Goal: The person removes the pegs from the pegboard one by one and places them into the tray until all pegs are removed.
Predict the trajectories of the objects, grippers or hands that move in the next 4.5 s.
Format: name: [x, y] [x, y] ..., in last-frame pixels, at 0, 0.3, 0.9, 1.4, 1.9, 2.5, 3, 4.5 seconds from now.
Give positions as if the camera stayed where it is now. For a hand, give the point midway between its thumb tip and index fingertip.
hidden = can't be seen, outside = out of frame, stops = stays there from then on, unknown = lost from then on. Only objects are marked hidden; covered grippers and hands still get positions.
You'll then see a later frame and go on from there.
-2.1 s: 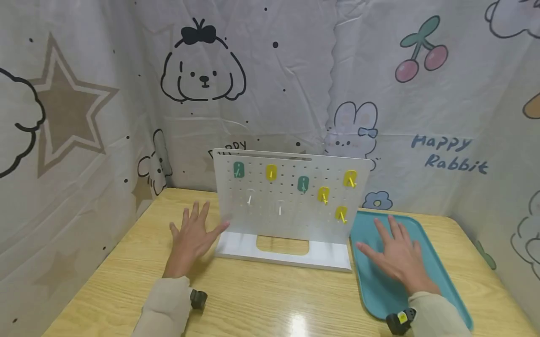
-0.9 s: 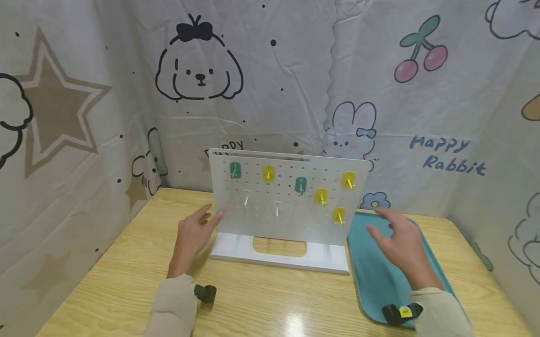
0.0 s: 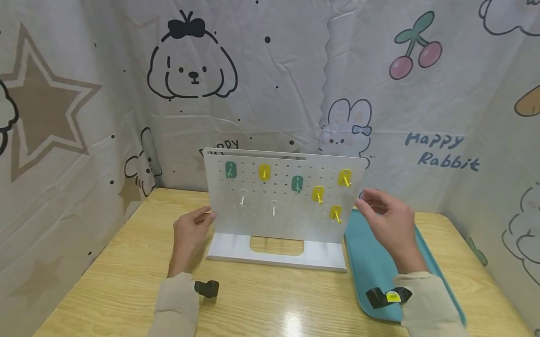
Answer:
yellow peg hook: [345, 178] [345, 178] [345, 178] [345, 177] [351, 173] [389, 179] [392, 192] [363, 226]
right hand: [357, 195] [350, 190] [344, 186] [344, 184] [350, 181] [388, 187] [393, 199] [364, 225]

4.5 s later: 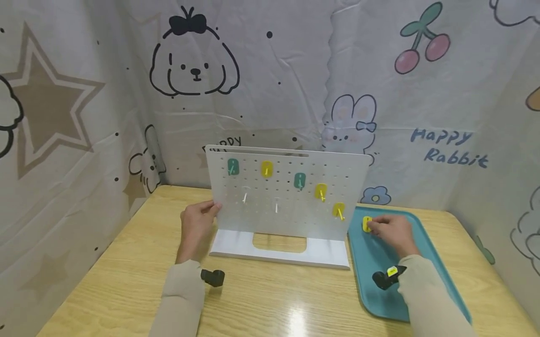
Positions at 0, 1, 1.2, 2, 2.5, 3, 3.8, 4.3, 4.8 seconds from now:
yellow peg hook: [339, 211] [339, 211] [339, 211] [338, 209] [339, 210] [347, 208] [380, 214] [381, 216] [379, 223]
right hand: [367, 223] [363, 212] [356, 212] [336, 217] [337, 217] [347, 216] [379, 217] [379, 219] [378, 222]

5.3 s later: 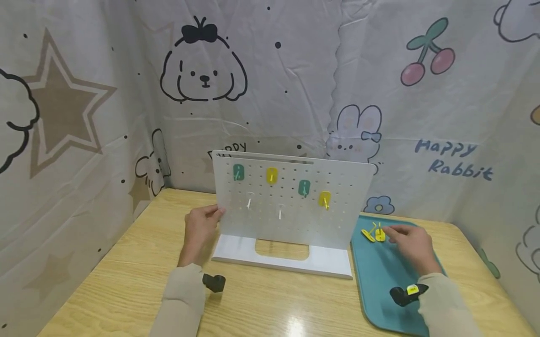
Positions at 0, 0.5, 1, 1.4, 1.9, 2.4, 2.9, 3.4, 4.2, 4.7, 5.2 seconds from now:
yellow peg hook: [325, 199] [325, 199] [325, 199] [325, 199] [325, 199] [325, 199] [326, 198] [328, 195] [370, 205] [388, 212] [398, 222]
right hand: [383, 226] [380, 221] [366, 210] [349, 207] [332, 209] [322, 209] [323, 207] [326, 205] [368, 213] [385, 217] [395, 225]

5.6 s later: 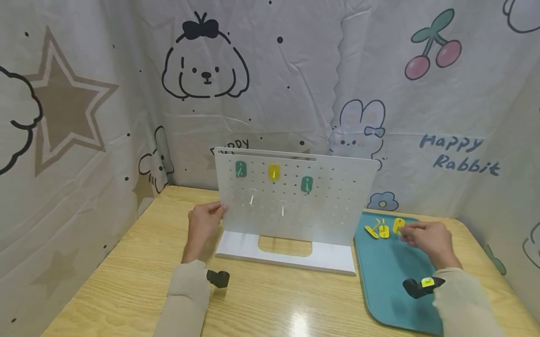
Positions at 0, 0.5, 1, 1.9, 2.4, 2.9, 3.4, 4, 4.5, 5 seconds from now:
green peg hook: [306, 184] [306, 184] [306, 184] [306, 184] [306, 184] [306, 184] [306, 184] [307, 184] [309, 180] [338, 186]
right hand: [399, 227] [398, 232] [398, 227] [379, 213] [353, 205] [326, 200] [309, 193] [304, 192] [307, 190] [336, 195]

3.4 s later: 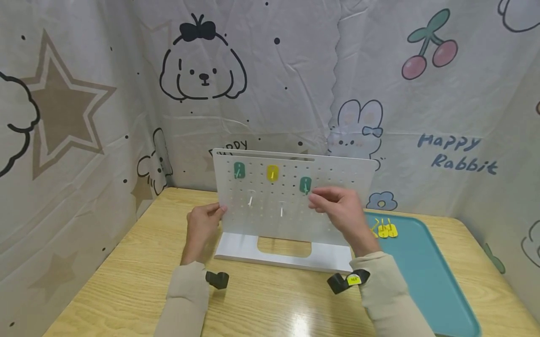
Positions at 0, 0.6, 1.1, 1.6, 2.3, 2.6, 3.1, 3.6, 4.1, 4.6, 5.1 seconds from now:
green peg hook: [305, 184] [306, 184] [308, 181] [336, 186] [374, 205] [379, 212] [379, 226] [373, 235] [363, 238] stops
right hand: [308, 193] [303, 193] [306, 190] [334, 195] [372, 213] [376, 218] [374, 232] [372, 240] [373, 237] [370, 228] [359, 226]

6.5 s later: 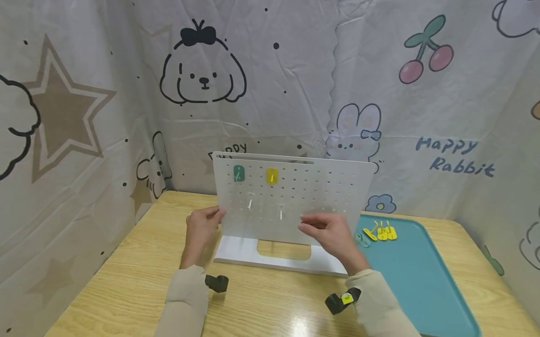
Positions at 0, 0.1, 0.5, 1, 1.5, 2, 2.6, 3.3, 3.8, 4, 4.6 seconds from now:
clear peg hook: [281, 213] [281, 213] [281, 213] [282, 213] [281, 212] [294, 212] [324, 217] [356, 223] [379, 229] [381, 231] [382, 241]
right hand: [298, 221] [294, 221] [282, 220] [278, 221] [277, 220] [290, 221] [321, 226] [353, 232] [374, 236] [376, 238] [376, 245]

